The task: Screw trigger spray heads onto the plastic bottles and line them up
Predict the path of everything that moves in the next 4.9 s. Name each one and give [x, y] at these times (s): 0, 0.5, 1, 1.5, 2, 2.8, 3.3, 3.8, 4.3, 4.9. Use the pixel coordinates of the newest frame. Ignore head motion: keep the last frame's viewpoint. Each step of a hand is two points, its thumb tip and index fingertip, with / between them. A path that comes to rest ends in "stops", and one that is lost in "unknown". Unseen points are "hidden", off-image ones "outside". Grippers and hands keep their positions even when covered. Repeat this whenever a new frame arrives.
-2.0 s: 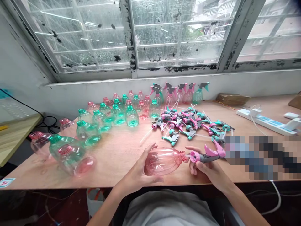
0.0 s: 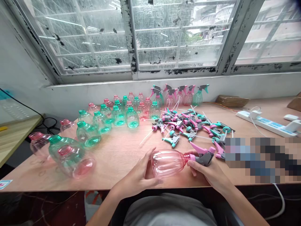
pink and grey trigger spray head: [204, 158] [199, 164] [201, 160] [201, 166] [204, 161] [206, 161] [202, 166] [205, 163] stops
left hand: [161, 181]/[155, 148] [159, 171]/[153, 147] [160, 179]/[152, 146] [154, 167]/[149, 143] [161, 184]/[157, 152] [159, 179]/[156, 149] [160, 180]/[151, 147] [160, 185]/[156, 150] [158, 183]/[153, 147] [159, 179]/[157, 151]
right hand: [188, 160]/[186, 157] [184, 170]/[183, 166] [185, 166]/[185, 161] [185, 173]/[187, 170] [188, 166]/[187, 163] [190, 165]/[188, 163] [184, 171]/[187, 168] [187, 168]/[187, 164] [187, 167]/[187, 164] [188, 165]/[187, 163]

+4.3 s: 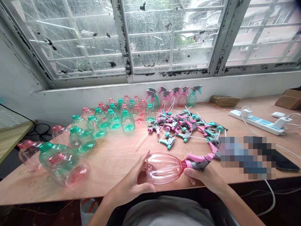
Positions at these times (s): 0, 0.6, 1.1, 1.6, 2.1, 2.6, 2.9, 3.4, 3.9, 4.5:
right hand: [182, 169]/[182, 166] [183, 167]/[182, 165] [181, 169]/[182, 170] [181, 168]/[190, 179] [182, 167]/[184, 172] [182, 166]/[183, 166] [182, 165]/[183, 165] [182, 165]/[183, 167] [181, 169]/[187, 175] [182, 166]/[182, 168]

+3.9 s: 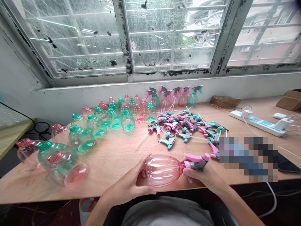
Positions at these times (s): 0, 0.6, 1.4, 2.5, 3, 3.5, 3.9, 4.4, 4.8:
left hand: [154, 191]/[151, 154] [152, 188]/[150, 155] [152, 188]/[149, 151] [152, 188]/[149, 153] [152, 190]/[148, 152] [151, 187]/[147, 151] [152, 188]/[150, 154] [152, 188]/[147, 152] [150, 183]/[147, 151]
right hand: [181, 169]/[187, 175] [182, 167]/[183, 168] [182, 167]/[184, 171] [182, 167]/[185, 172] [183, 168]/[184, 173] [183, 168]/[183, 168] stops

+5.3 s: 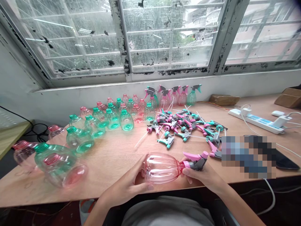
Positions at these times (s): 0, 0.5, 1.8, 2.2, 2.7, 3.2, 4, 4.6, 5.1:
right hand: [182, 169]/[181, 171] [182, 169]/[182, 172] [182, 168]/[181, 164] stops

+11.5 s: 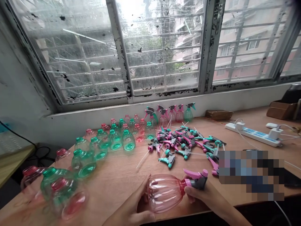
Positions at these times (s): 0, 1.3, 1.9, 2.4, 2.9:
right hand: [184, 186]/[181, 182] [184, 186]/[183, 188] [185, 185]/[186, 190] [184, 186]/[191, 197] [184, 186]/[185, 186]

